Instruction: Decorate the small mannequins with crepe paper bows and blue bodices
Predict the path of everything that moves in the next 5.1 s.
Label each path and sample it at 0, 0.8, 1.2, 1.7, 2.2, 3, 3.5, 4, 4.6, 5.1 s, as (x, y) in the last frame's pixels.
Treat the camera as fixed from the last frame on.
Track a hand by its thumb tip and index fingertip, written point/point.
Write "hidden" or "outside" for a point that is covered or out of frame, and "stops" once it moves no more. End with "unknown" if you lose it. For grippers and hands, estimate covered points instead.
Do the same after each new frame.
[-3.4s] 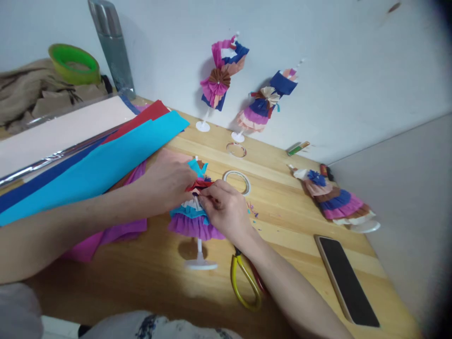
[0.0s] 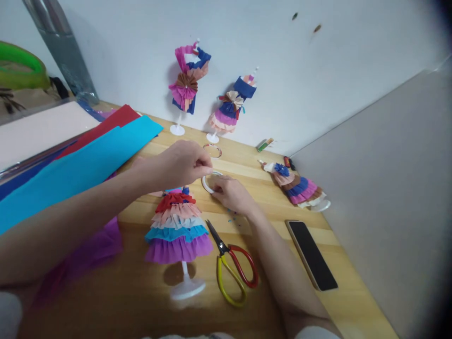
white tape roll: (213, 183) (225, 164) (232, 161) (207, 174) (210, 171) (213, 167) (213, 166) (218, 154) (212, 156) (211, 158)
left hand: (206, 166)/(205, 173) (209, 168)/(214, 173) (206, 164)/(207, 170) (206, 153)/(211, 158) (207, 161)/(212, 165) (203, 160)/(209, 150) (212, 170)/(219, 146) (207, 158)/(218, 140) (204, 146)/(208, 142) (206, 148)/(207, 141)
right hand: (216, 191)/(217, 193) (236, 155)/(234, 160) (235, 164)/(234, 164) (208, 188)/(210, 187) (211, 178)/(209, 183) (209, 181)/(207, 182) (209, 184)/(205, 189) (216, 174)/(207, 176) (211, 180)/(201, 179) (212, 179)/(201, 175)

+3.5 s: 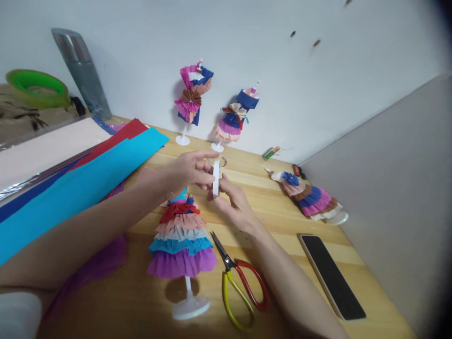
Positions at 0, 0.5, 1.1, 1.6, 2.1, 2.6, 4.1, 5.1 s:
white tape roll: (216, 177) (221, 165) (215, 168) (214, 169) (219, 173) (212, 173) (221, 185) (213, 162)
scissors with red and yellow handles: (238, 279) (238, 279) (238, 279) (238, 279) (238, 279) (238, 279) (238, 279) (232, 286)
left hand: (216, 181)/(222, 157) (211, 169)/(221, 151) (207, 157)/(212, 153) (209, 160)/(211, 153) (218, 181)/(219, 174) (202, 161)/(210, 158) (212, 176)/(203, 178) (208, 154)/(207, 155)
right hand: (213, 196)/(209, 200) (219, 185)/(211, 187) (215, 191)/(205, 190) (216, 189)/(205, 185) (212, 189)/(207, 186) (215, 190)/(208, 193) (230, 197)/(219, 202) (237, 263)/(225, 253)

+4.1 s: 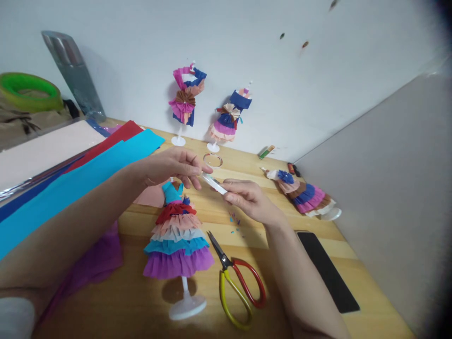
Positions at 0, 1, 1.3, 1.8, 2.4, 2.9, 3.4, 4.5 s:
white tape roll: (215, 185) (204, 162) (202, 160) (210, 162) (218, 165) (217, 167) (199, 160) (217, 184)
scissors with red and yellow handles: (235, 278) (226, 285) (231, 282) (238, 223) (223, 202) (217, 197) (232, 222) (229, 271)
left hand: (205, 175)/(197, 178) (202, 154)/(200, 155) (198, 150)/(195, 151) (204, 157)/(203, 156) (208, 161)/(207, 159) (211, 165)/(208, 165) (201, 155)/(200, 156) (200, 168)/(195, 170)
right hand: (223, 196)/(214, 201) (233, 262)/(222, 252) (247, 290)/(233, 251) (255, 242)/(233, 204) (233, 192)/(213, 191) (218, 186)/(211, 188) (221, 218)/(221, 211) (222, 193)/(216, 192)

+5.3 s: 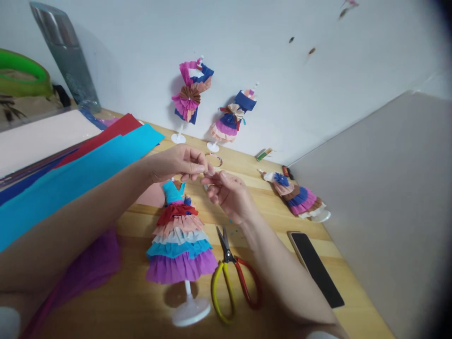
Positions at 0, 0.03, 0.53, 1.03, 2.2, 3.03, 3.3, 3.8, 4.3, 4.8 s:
left hand: (208, 175)/(202, 174) (208, 175)/(202, 174) (210, 177)/(202, 178) (203, 185)/(220, 172) (177, 206)/(171, 218) (178, 202)/(171, 213) (178, 201)/(171, 213) (176, 201)/(170, 213) (177, 203)/(170, 215) (177, 212)/(174, 219)
right hand: (219, 171)/(208, 175) (219, 170)/(208, 175) (215, 173)/(217, 180) (222, 181)/(223, 186) (198, 201)/(193, 208) (191, 214)/(189, 223) (191, 212)/(190, 222) (190, 212)/(190, 221) (190, 215)/(191, 225) (191, 216)/(190, 224)

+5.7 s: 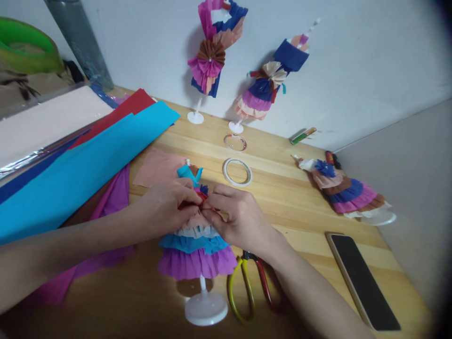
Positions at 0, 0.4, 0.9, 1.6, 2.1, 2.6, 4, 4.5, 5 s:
left hand: (195, 206)/(196, 218) (197, 206)/(196, 216) (197, 202)/(190, 215) (195, 194)/(189, 206) (194, 197)/(191, 209) (193, 198)/(190, 211) (193, 199)/(191, 210) (195, 197)/(191, 210) (191, 199)/(188, 210)
right hand: (208, 208)/(205, 216) (208, 205)/(206, 215) (207, 203)/(204, 210) (206, 211)/(199, 194) (213, 204)/(207, 187) (209, 200)/(204, 203) (209, 203)/(207, 214) (211, 208)/(209, 186) (212, 206)/(211, 219)

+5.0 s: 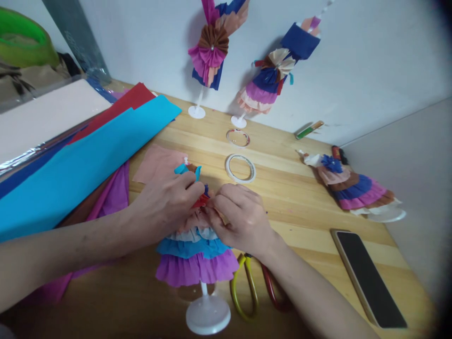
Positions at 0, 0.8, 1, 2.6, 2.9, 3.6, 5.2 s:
right hand: (214, 204)/(213, 216) (214, 209)/(198, 204) (215, 209)/(199, 200) (213, 201)/(209, 206) (211, 202)/(206, 206) (203, 207)/(204, 207) (214, 206)/(213, 211)

